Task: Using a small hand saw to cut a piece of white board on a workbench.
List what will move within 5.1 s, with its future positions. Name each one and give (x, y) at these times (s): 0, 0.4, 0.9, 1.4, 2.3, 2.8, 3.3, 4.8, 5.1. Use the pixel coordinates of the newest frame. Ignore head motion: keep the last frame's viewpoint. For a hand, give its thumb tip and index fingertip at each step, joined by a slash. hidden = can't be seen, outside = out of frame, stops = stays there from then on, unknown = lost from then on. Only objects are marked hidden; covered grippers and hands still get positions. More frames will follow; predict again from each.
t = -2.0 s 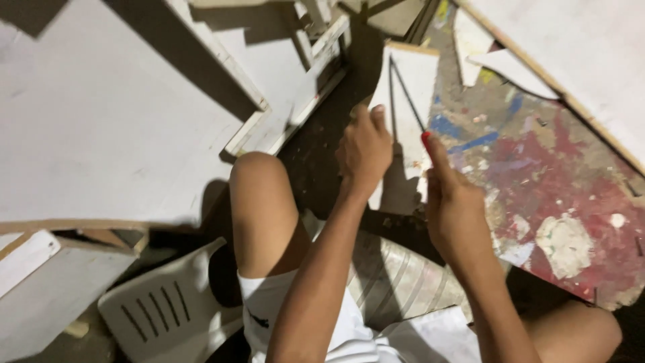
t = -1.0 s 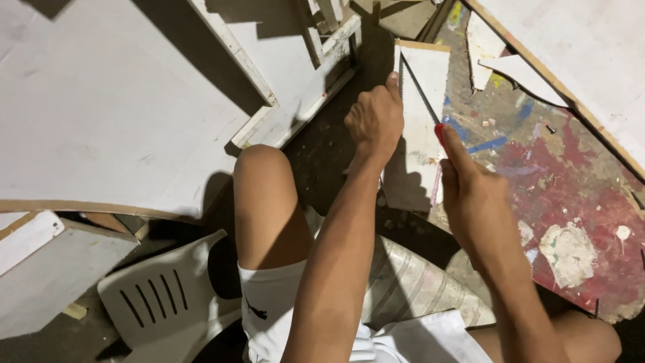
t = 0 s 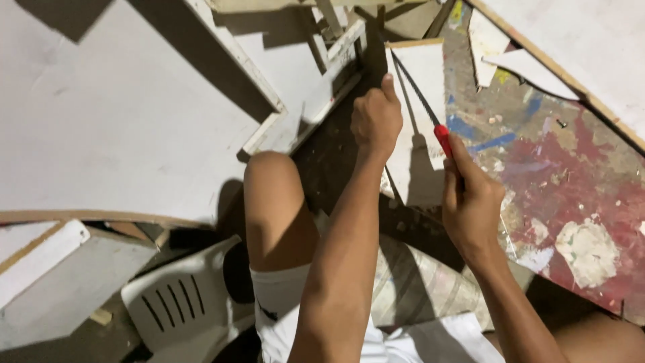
small hand saw with red and black handle: (439, 129) (452, 132) (448, 136) (447, 70) (473, 165) (462, 168) (483, 132) (421, 71) (414, 79)
curved white board piece with wooden end trim: (417, 123) (419, 129) (417, 125) (420, 94) (420, 131) (418, 125) (418, 127) (418, 120) (417, 119)
left hand: (386, 79)/(388, 107) (387, 77)/(388, 107) (390, 85)/(384, 109) (398, 81)/(387, 110) (404, 76)/(393, 111) (390, 76)/(388, 108) stops
right hand: (450, 166)/(450, 139) (481, 153)/(472, 133) (464, 168)/(457, 156) (452, 112)/(457, 70) (479, 214)/(487, 173) (470, 217)/(475, 175) (507, 172)/(496, 130) (443, 83)/(426, 76) (425, 100)/(416, 76)

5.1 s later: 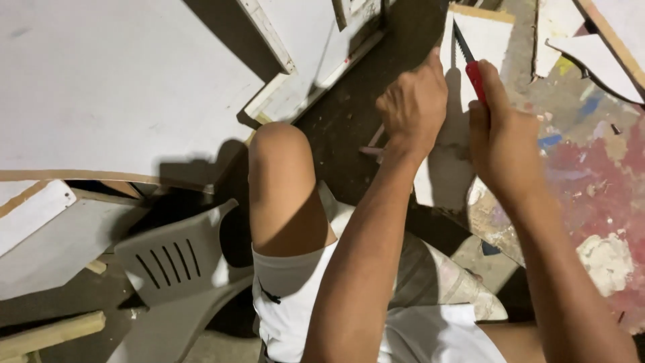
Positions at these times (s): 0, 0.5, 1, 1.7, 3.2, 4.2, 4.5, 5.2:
small hand saw with red and black handle: (473, 69) (481, 76) (489, 74) (609, 221) (618, 359) (609, 359) (607, 349) (545, 310)
curved white board piece with wooden end trim: (459, 111) (458, 118) (457, 116) (458, 119) (615, 260) outside (627, 252) (538, 256)
left hand: (437, 56)/(430, 97) (450, 55)/(431, 94) (451, 54)/(432, 87) (459, 63)/(433, 56) (550, 248)/(532, 219) (585, 260)/(583, 242) (551, 232)/(547, 227) (519, 230)/(529, 213)
right hand: (482, 97)/(475, 64) (489, 110)/(493, 73) (488, 106)/(501, 74) (554, 242)/(544, 246) (578, 355)/(560, 362) outside (574, 358)/(546, 361) (525, 339)/(571, 301)

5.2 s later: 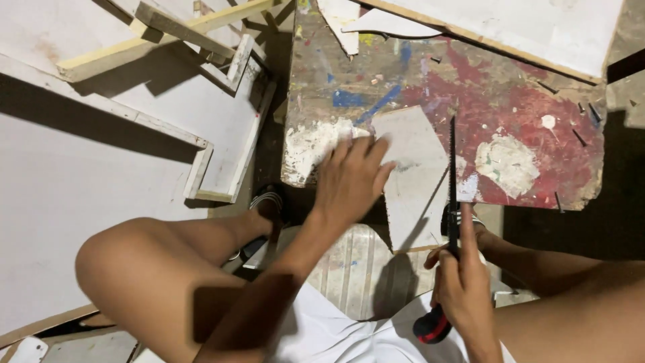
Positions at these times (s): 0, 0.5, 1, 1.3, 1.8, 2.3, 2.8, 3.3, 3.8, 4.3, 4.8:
small hand saw with red and black handle: (453, 222) (445, 222) (437, 218) (434, 213) (427, 207) (424, 208) (425, 208) (426, 210) (429, 221) (433, 210) (439, 213)
curved white board piece with wooden end trim: (415, 179) (418, 192) (449, 190) stops
left hand: (390, 168)/(387, 150) (410, 162)/(401, 116) (406, 153)/(396, 133) (407, 152)/(396, 134) (403, 152)/(406, 129) (404, 152)/(405, 131) (403, 152)/(405, 131) (404, 152)/(404, 129) (404, 151)/(405, 127) (411, 153)/(404, 129) (409, 152)/(404, 128)
right hand: (450, 255)/(468, 203) (440, 251)/(451, 205) (438, 254)/(441, 201) (436, 248)/(440, 196) (423, 243)/(432, 193) (421, 245)/(431, 195) (424, 249)/(430, 196) (424, 248)/(430, 196) (430, 262)/(437, 208) (434, 248)/(438, 195) (441, 250)/(442, 200)

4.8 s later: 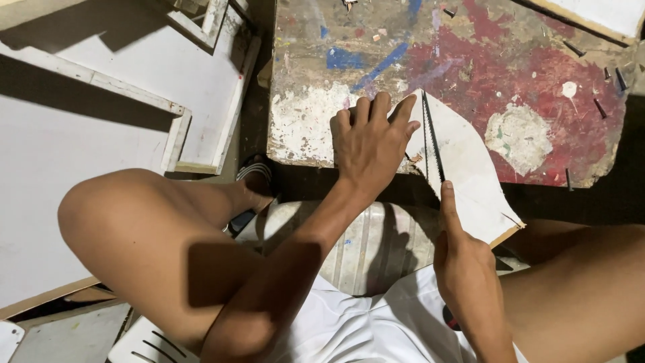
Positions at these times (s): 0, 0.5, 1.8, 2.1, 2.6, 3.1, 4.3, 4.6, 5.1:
small hand saw with red and black handle: (445, 197) (443, 199) (483, 197) (485, 192) (484, 199) (515, 225) (464, 206) (454, 207) (442, 211)
left hand: (415, 125)/(410, 97) (415, 125)/(410, 97) (418, 133)/(405, 98) (417, 141)/(416, 113) (454, 175)/(438, 111) (453, 173)/(445, 113) (431, 119)/(416, 95) (432, 115)/(419, 95) (431, 112)/(416, 94)
right hand: (446, 238)/(449, 182) (444, 244)/(445, 185) (472, 213)/(463, 189) (485, 212)/(459, 201) (481, 216)/(462, 196) (510, 232)/(499, 256) (457, 160)/(456, 161) (445, 165)/(446, 117) (433, 171)/(435, 117)

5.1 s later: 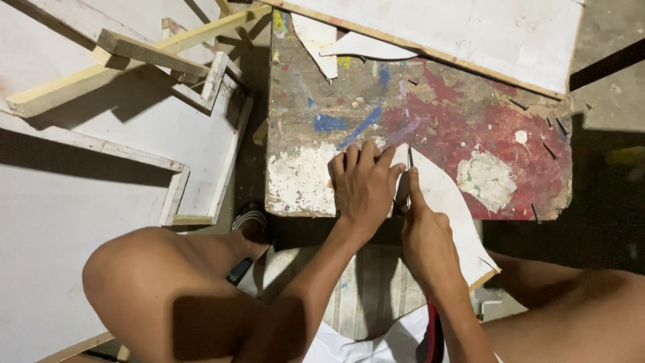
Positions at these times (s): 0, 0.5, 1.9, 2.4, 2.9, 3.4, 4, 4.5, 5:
small hand saw with red and black handle: (425, 252) (438, 249) (431, 256) (433, 255) (451, 263) (461, 280) (514, 314) (533, 320) (497, 336)
curved white board piece with wooden end trim: (437, 206) (442, 205) (439, 207) (442, 205) (438, 205) (441, 205) (439, 210) (418, 193) (464, 184)
left hand: (406, 165)/(391, 151) (406, 162)/(391, 153) (403, 158)/(393, 153) (402, 159)/(392, 153) (404, 160)/(393, 153) (404, 161)/(392, 153) (416, 178)/(398, 145) (380, 157)/(363, 142) (413, 200)/(404, 188)
right hand: (413, 217)/(410, 170) (425, 216)/(419, 172) (422, 212)/(416, 169) (427, 243)/(420, 191) (450, 259)/(424, 200) (452, 274)/(433, 222) (515, 289)/(536, 250) (520, 324)/(541, 301) (484, 337)/(482, 332)

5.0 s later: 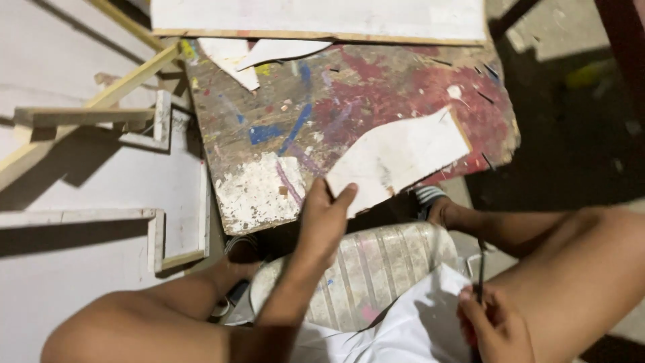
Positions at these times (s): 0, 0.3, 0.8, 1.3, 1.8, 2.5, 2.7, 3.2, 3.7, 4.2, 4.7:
small hand saw with red and black handle: (480, 290) (509, 311) (453, 272) (496, 249) (556, 268) (447, 177) (472, 179) (554, 249) (534, 232) (546, 229) (537, 232)
curved white board piece with wooden end trim: (398, 157) (418, 159) (399, 194) (455, 169) (472, 118) (393, 81) (391, 81) (479, 158) (504, 178) (520, 165) (473, 142)
left hand: (354, 186)/(347, 177) (377, 180)/(372, 170) (353, 230)/(352, 224) (432, 223)/(432, 214) (420, 150)/(430, 169) (368, 124)/(373, 122) (373, 128)/(372, 123) (451, 210)/(442, 216) (451, 212)/(445, 219) (470, 198)/(467, 204) (446, 200)/(442, 198)
right hand: (467, 295)/(466, 291) (503, 286)/(491, 278) (453, 287)/(449, 278) (491, 265)/(497, 249) (542, 282)/(557, 258) (450, 211)/(454, 176) (464, 207)/(475, 174) (549, 265)/(562, 237) (534, 260)/(541, 232) (548, 256)/(552, 227) (530, 262)/(538, 229)

